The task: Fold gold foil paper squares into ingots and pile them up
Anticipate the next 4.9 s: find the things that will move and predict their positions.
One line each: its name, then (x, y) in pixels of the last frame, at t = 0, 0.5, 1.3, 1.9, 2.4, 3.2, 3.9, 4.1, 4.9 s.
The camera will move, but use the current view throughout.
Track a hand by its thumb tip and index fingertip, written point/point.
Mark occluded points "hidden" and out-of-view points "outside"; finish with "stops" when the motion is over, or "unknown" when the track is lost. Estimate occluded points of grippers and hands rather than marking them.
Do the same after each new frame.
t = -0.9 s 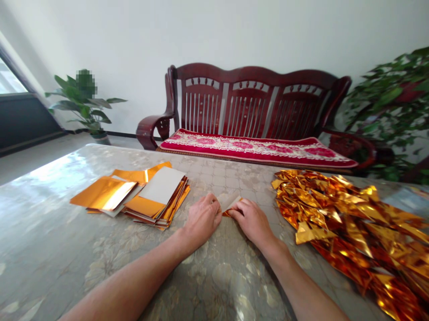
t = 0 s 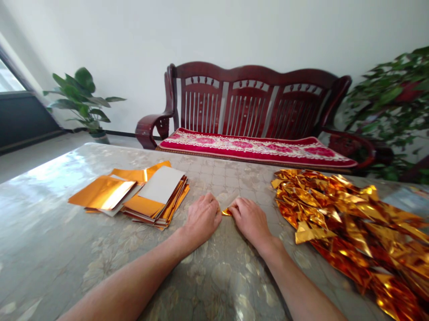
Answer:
gold foil paper piece: (227, 211) (227, 211) (229, 209) (230, 212) (233, 220) (234, 221) (232, 225) stops
left hand: (218, 210)/(216, 213) (222, 211)/(223, 211) (220, 221)/(222, 222) (228, 221)/(225, 221) (231, 231)/(231, 225) (232, 231)/(233, 226) (231, 231)/(232, 222) (230, 233)/(230, 219) (230, 234)/(228, 223)
right hand: (232, 207)/(233, 211) (232, 207)/(234, 207) (238, 210)/(236, 208) (239, 213)/(236, 213) (240, 208)/(240, 208) (237, 208)/(237, 204) (236, 213)/(232, 212) (235, 213)/(231, 214) (233, 217)/(232, 220)

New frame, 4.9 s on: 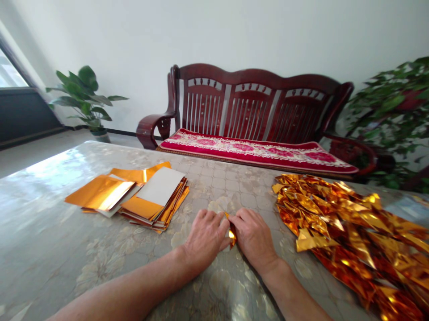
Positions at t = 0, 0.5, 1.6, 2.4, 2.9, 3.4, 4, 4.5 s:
right hand: (233, 221)/(231, 225) (232, 222)/(231, 224) (232, 224)/(229, 225) (240, 221)/(233, 227) (233, 222)/(226, 216) (232, 223)/(224, 216) (231, 222)/(224, 214) (243, 213)/(236, 204)

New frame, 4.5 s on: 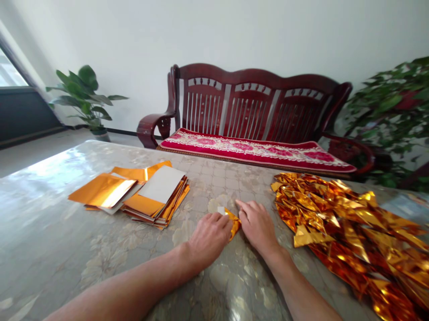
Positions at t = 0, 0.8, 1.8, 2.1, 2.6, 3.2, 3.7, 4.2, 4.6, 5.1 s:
left hand: (229, 233)/(230, 230) (232, 232)/(232, 229) (227, 232)/(223, 233) (224, 222)/(221, 223) (214, 219)/(221, 212) (219, 228)/(219, 228) (221, 236)/(224, 232) (226, 243)/(233, 237) (227, 233)/(230, 235) (219, 221)/(222, 209)
right hand: (242, 210)/(235, 201) (238, 217)/(229, 219) (245, 220)/(237, 224) (235, 219)/(237, 223) (230, 219)/(237, 220) (235, 223)/(236, 231) (235, 223)/(236, 230) (234, 220)/(231, 207) (235, 222)/(237, 218) (236, 222)/(233, 223)

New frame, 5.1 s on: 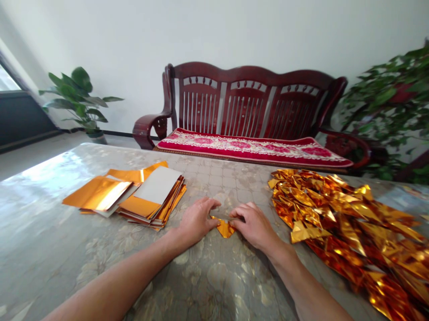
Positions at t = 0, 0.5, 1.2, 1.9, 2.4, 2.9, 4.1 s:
gold foil paper piece: (225, 226) (225, 226) (224, 225) (225, 230) (225, 218) (228, 219) (226, 215)
left hand: (217, 220)/(219, 207) (216, 216)/(218, 220) (217, 219)/(212, 224) (215, 222)/(212, 223) (215, 213)/(216, 217) (224, 220)/(222, 220) (219, 217)/(218, 220)
right hand: (233, 220)/(230, 221) (232, 220)/(230, 223) (231, 221)/(235, 227) (232, 226)/(233, 222) (234, 219)/(233, 223) (234, 217)/(236, 224) (238, 211)/(234, 211)

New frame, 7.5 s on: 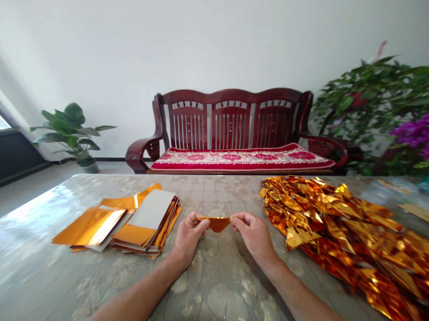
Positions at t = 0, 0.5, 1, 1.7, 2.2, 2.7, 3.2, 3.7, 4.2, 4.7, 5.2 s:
gold foil paper piece: (218, 223) (219, 226) (219, 227) (219, 226) (219, 225) (221, 224) (224, 226) (223, 224) (219, 235) (214, 242) (215, 246)
left hand: (211, 220)/(205, 224) (214, 224)/(206, 228) (211, 224)/(206, 229) (211, 223)/(205, 228) (212, 222)/(205, 227) (214, 225)/(209, 230) (216, 230)/(213, 235) (218, 226)/(211, 231) (217, 227)/(217, 229) stops
right hand: (232, 217)/(230, 221) (232, 220)/(231, 216) (237, 221)/(228, 218) (233, 220)/(228, 218) (228, 225)/(225, 219) (230, 217)/(230, 221) (235, 219)/(235, 215) (233, 213)/(232, 211) (223, 224)/(227, 230) (220, 228)/(218, 231) (222, 227)/(216, 228)

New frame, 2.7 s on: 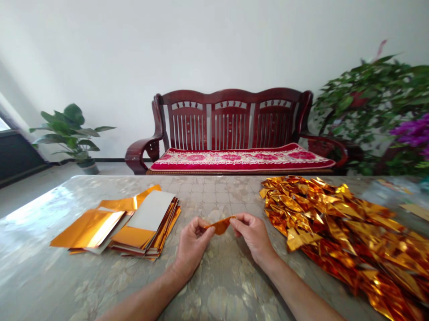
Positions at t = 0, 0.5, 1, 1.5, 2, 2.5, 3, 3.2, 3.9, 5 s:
gold foil paper piece: (221, 226) (224, 227) (223, 225) (219, 237) (214, 244) (215, 248) (212, 249) (214, 249) (214, 247) (223, 233)
left hand: (214, 227)/(209, 231) (216, 232)/(213, 237) (218, 228)/(211, 233) (217, 229)/(217, 230) (216, 226)/(216, 230) (216, 225)/(215, 231) (214, 224)/(212, 231) (216, 224)/(214, 231) (220, 227)/(217, 233) (218, 241)/(220, 234)
right hand: (230, 218)/(230, 222) (235, 220)/(235, 216) (233, 214)/(232, 212) (223, 225)/(227, 232) (220, 229)/(218, 233) (222, 229)/(216, 229) (219, 233)/(211, 226) (220, 231)/(213, 228) (217, 226)/(219, 231) (228, 220)/(231, 223)

